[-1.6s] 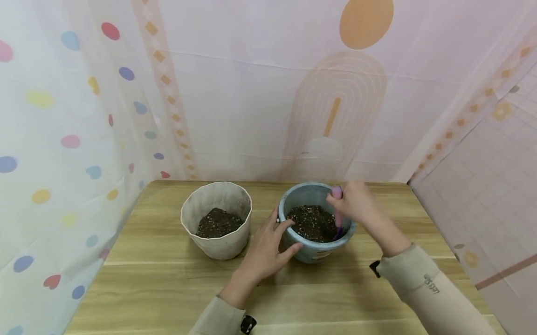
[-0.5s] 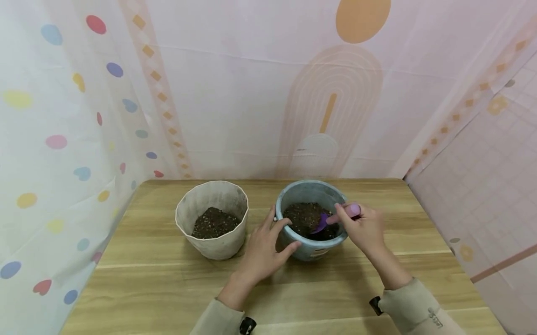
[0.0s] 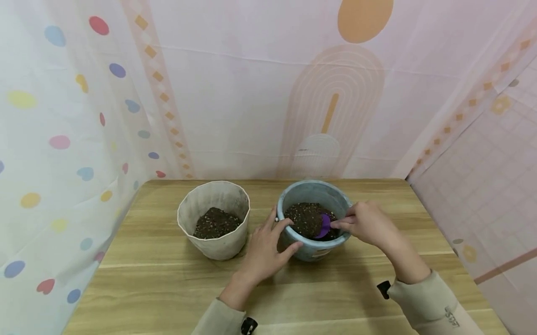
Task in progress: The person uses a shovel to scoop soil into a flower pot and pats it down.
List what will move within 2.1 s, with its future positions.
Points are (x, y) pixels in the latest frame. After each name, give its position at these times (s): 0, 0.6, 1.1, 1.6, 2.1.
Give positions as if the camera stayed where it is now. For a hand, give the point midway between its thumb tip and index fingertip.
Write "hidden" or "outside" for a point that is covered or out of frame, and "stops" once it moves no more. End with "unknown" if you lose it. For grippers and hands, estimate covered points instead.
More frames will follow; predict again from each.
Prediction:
purple shovel with pink handle: (330, 224) (323, 219) (328, 219) (335, 213) (334, 208)
left hand: (284, 231) (285, 231) (284, 231) (281, 227) (255, 228)
right hand: (326, 226) (323, 220) (328, 219) (337, 215) (336, 211)

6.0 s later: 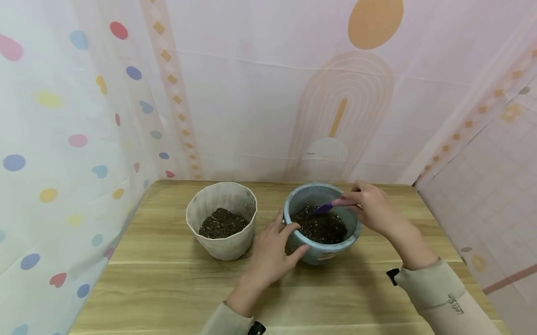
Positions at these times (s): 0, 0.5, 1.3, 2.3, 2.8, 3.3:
purple shovel with pink handle: (332, 205) (339, 216) (327, 223) (334, 222) (339, 219) (339, 212)
left hand: (291, 234) (291, 234) (291, 234) (291, 234) (290, 234) (278, 225)
right hand: (328, 202) (341, 219) (320, 220) (335, 220) (340, 217) (342, 215)

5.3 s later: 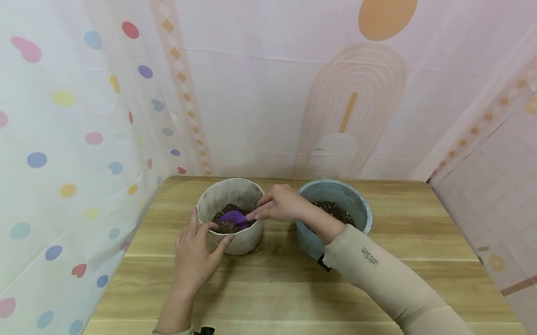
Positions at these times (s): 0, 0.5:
purple shovel with pink handle: (244, 219) (258, 204)
right hand: (243, 214) (260, 202)

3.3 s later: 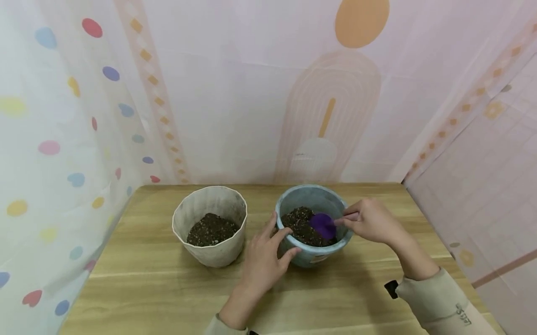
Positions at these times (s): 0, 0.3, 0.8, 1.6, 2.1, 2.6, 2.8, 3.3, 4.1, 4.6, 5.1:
purple shovel with pink handle: (332, 223) (331, 222) (327, 224) (322, 226) (321, 231) (320, 230) (324, 226) (328, 225) (332, 219) (329, 216) (326, 215)
left hand: (283, 238) (283, 238) (283, 238) (282, 237) (282, 237) (282, 237) (282, 237) (282, 237) (253, 232) (204, 230) (188, 236)
right hand: (326, 220) (327, 216) (324, 218) (321, 222) (321, 234) (322, 232) (323, 227) (329, 224) (335, 221) (331, 215) (327, 214)

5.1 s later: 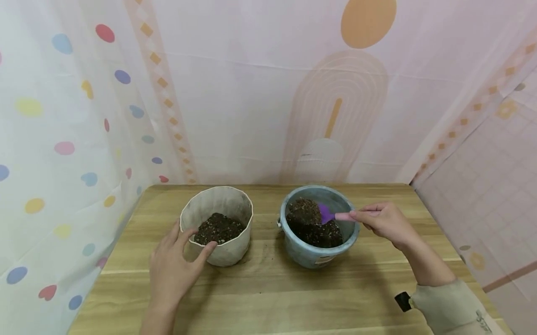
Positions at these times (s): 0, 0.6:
purple shovel with pink handle: (332, 216) (289, 203)
right hand: (333, 215) (301, 206)

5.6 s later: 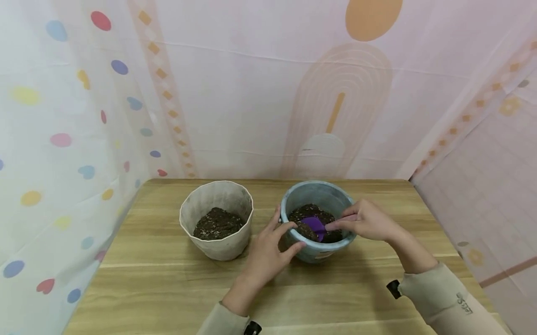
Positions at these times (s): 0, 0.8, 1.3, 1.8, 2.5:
purple shovel with pink handle: (324, 227) (331, 220) (338, 219) (341, 216) (332, 211)
left hand: (289, 233) (288, 233) (285, 231) (208, 221) (194, 231)
right hand: (318, 225) (337, 221) (341, 218) (341, 213) (337, 214)

